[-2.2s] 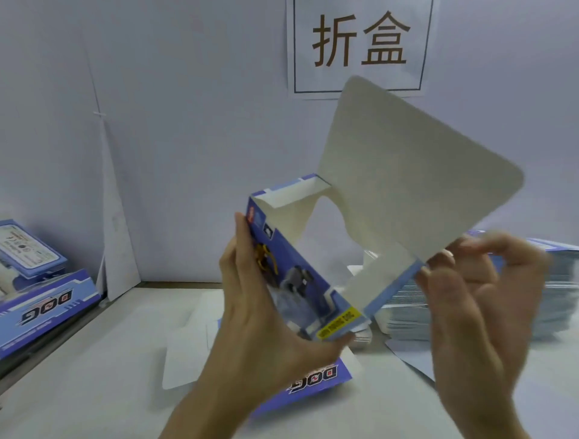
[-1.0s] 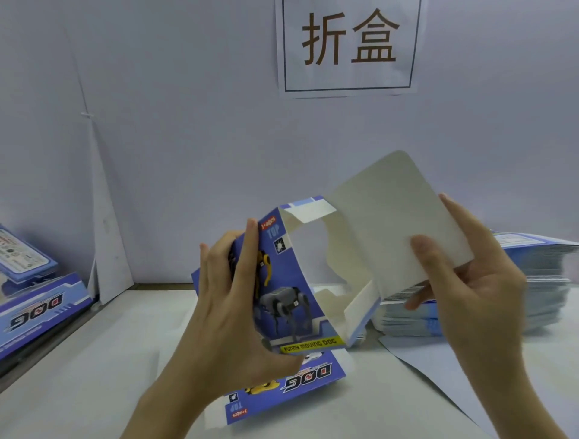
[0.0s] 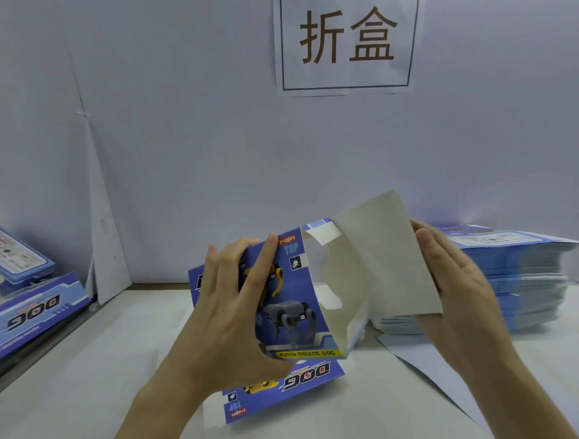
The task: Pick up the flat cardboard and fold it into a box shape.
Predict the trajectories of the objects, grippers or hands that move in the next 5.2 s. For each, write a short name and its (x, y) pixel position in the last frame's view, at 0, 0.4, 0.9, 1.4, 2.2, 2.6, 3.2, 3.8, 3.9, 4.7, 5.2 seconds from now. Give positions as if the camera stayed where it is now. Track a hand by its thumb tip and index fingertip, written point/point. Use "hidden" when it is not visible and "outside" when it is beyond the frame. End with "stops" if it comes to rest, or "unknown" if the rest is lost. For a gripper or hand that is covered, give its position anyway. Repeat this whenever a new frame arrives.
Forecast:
blue robot dog toy box: (291, 294) (289, 295) (288, 289) (305, 287) (280, 290) (280, 289) (293, 300) (309, 378) (314, 377) (294, 281) (308, 300)
left hand: (307, 361)/(275, 230) (307, 360)/(274, 230) (296, 355)/(263, 225) (323, 336)/(262, 209) (312, 355)/(270, 224) (314, 355)/(270, 227) (326, 326)/(255, 204) (269, 291)/(248, 299) (271, 289)/(252, 300) (270, 284)/(288, 291) (266, 274)/(254, 268)
right hand: (425, 239)/(391, 231) (399, 239)/(379, 251) (399, 237)/(370, 246) (386, 254)/(352, 253) (330, 281)/(318, 231) (335, 280)/(320, 234) (342, 279)/(349, 237) (354, 271)/(333, 277) (361, 270)/(339, 277) (367, 259)/(359, 262) (355, 274)/(350, 280)

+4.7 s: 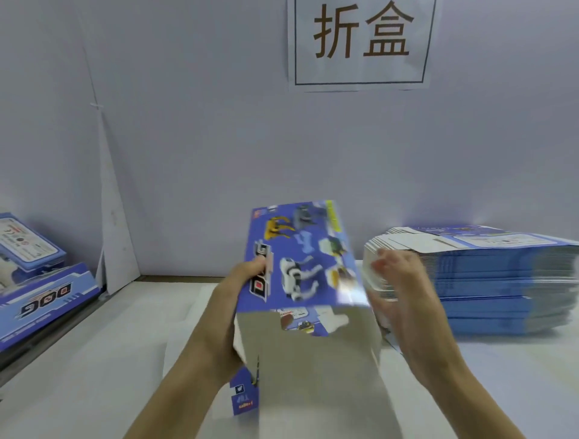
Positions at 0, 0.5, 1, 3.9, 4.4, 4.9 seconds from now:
blue robot dog toy box: (305, 276) (319, 296) (319, 297) hidden (289, 289) (285, 296)
left hand: (281, 278)/(299, 287) (278, 268)/(265, 263) (272, 274)/(263, 268) unknown
right hand: (381, 256)/(371, 259) (367, 271)/(362, 277) (369, 282)/(365, 286) unknown

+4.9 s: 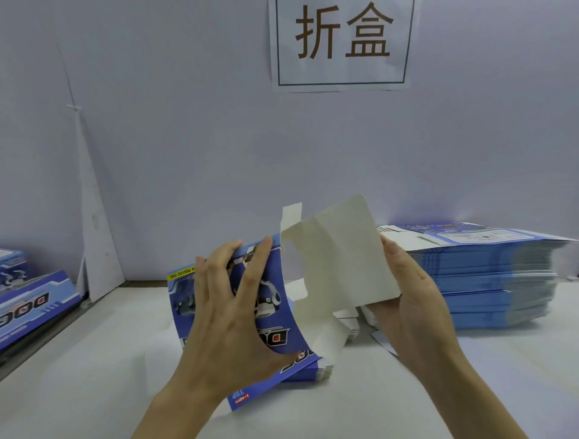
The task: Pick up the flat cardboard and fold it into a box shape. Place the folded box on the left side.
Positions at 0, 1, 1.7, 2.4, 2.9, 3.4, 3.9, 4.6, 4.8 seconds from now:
blue robot dog toy box: (267, 299) (264, 288) (293, 277) (291, 282) (242, 249) outside hidden hidden hidden
blue robot dog toy box: (271, 380) (271, 380) (271, 380) (271, 380) (271, 380) (271, 380) (246, 311) (299, 265) (295, 277)
left hand: (306, 348)/(269, 240) (288, 295)/(206, 217) (269, 278)/(275, 278) (264, 278)/(273, 291) (191, 272)/(205, 270) (177, 250)/(179, 239) (264, 322)/(272, 308) (270, 276)/(231, 217) (298, 292)/(291, 260)
right hand: (388, 247)/(361, 231) (260, 386)/(287, 264) (322, 294)/(318, 261) (311, 305)/(315, 266) (310, 306)/(307, 275) (287, 340)/(286, 317) (325, 316)/(328, 283) (349, 272)/(349, 248) (316, 288)/(314, 258)

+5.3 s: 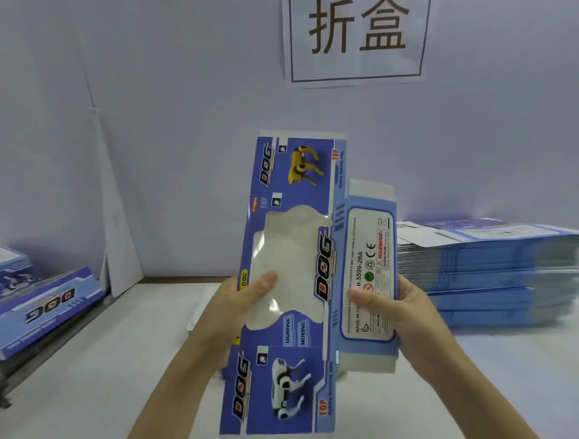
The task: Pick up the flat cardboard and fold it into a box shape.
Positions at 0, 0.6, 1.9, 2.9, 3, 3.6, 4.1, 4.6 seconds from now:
blue robot dog toy box: (312, 276) (329, 297) (328, 299) (363, 303) (368, 267) (343, 259) (357, 265) (341, 274)
left hand: (276, 276)/(284, 280) (285, 284)/(289, 280) (313, 309)/(286, 235) (335, 330)/(280, 217) (332, 327)/(282, 211) (314, 315)/(284, 227) (326, 282)/(305, 246) (288, 260)/(286, 259)
right hand: (352, 301)/(350, 274) (367, 282)/(359, 279) (383, 289)/(392, 203) (414, 259)/(411, 191) (437, 232)/(403, 205) (415, 262)/(389, 257) (406, 250)/(392, 242) (392, 254)/(380, 251)

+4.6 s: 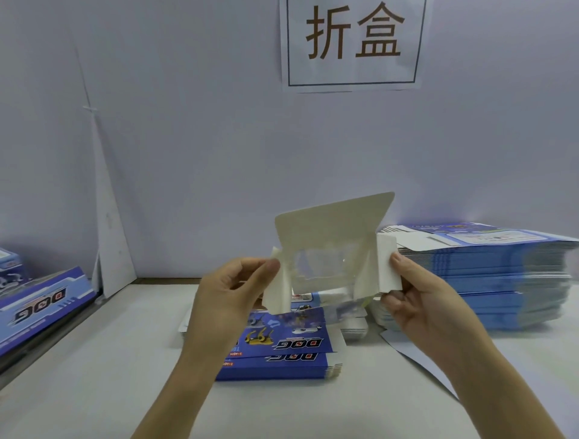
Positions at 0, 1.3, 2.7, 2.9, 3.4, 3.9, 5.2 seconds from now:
blue robot dog toy box: (330, 276) (320, 325) (338, 332) (364, 270) (306, 284) (316, 288) (300, 291)
left hand: (281, 262)/(280, 261) (304, 290)/(304, 246) (283, 272)/(279, 221) (366, 370)/(301, 209) (310, 337)/(287, 232) (323, 349)/(273, 218) (298, 352)/(294, 239)
right hand: (384, 257)/(373, 254) (363, 276)/(386, 266) (412, 274)/(418, 289) (446, 260)/(440, 272) (418, 228)/(441, 213) (407, 252)/(381, 244) (411, 242)/(388, 236)

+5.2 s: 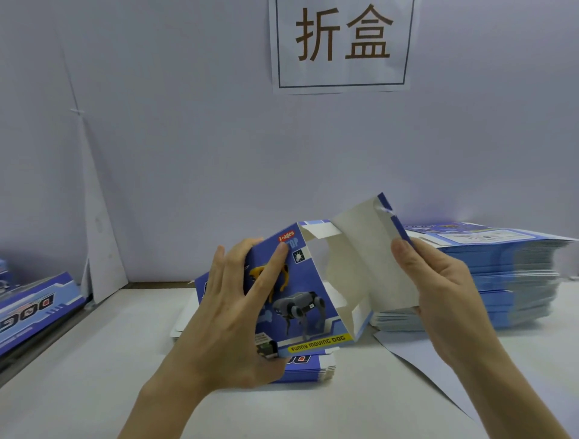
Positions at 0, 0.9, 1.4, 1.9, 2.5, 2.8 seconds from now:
blue robot dog toy box: (289, 294) (288, 297) (334, 324) (334, 350) (338, 365) (335, 364)
left hand: (289, 356)/(283, 242) (304, 356)/(292, 246) (314, 308)/(270, 211) (299, 288)/(275, 228) (286, 293)/(282, 271) (284, 294)/(282, 268)
right hand: (399, 243)/(376, 237) (342, 264)/(328, 230) (384, 258)/(379, 234) (377, 272)/(365, 254) (376, 274)/(358, 271) (373, 274)/(365, 273)

